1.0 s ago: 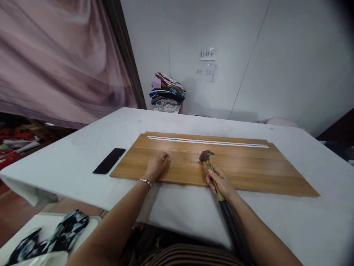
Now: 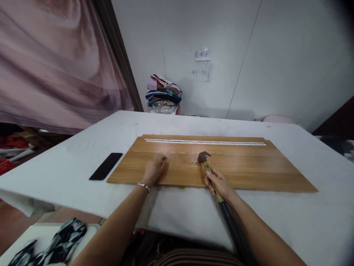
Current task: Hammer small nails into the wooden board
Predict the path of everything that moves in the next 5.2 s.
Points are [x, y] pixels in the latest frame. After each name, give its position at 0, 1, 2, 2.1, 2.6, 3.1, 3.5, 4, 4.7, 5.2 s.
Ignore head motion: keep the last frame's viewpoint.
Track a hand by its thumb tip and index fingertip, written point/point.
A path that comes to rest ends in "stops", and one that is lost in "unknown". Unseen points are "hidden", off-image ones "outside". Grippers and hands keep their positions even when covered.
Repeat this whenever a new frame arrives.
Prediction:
claw hammer with yellow and black handle: [220, 199] [224, 197] [224, 197] [225, 197] [226, 190] [229, 188] [229, 192] stops
right hand: [205, 171]/[203, 172] [214, 168]/[210, 167] [214, 164]/[210, 175] [212, 164]/[212, 178] [208, 158]/[210, 169] [207, 161]/[207, 164] [207, 164]/[204, 165] stops

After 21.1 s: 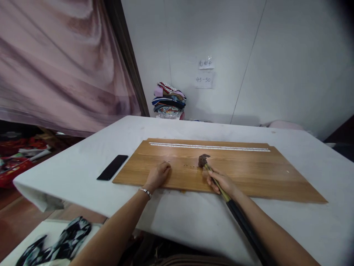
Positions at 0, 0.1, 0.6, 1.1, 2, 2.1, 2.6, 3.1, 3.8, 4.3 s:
claw hammer with yellow and black handle: [227, 198] [227, 199] [227, 199] [227, 198] [228, 199] [227, 199] [227, 199] [227, 199] [228, 199] [233, 191]
right hand: [207, 172]/[205, 173] [207, 172]/[205, 172] [207, 171]/[204, 171] [207, 171]/[205, 172] [208, 172]/[206, 172] [207, 172]/[206, 173] [207, 172]/[205, 172] [207, 172]/[206, 173] [208, 172]/[206, 172] [218, 165]/[214, 164]

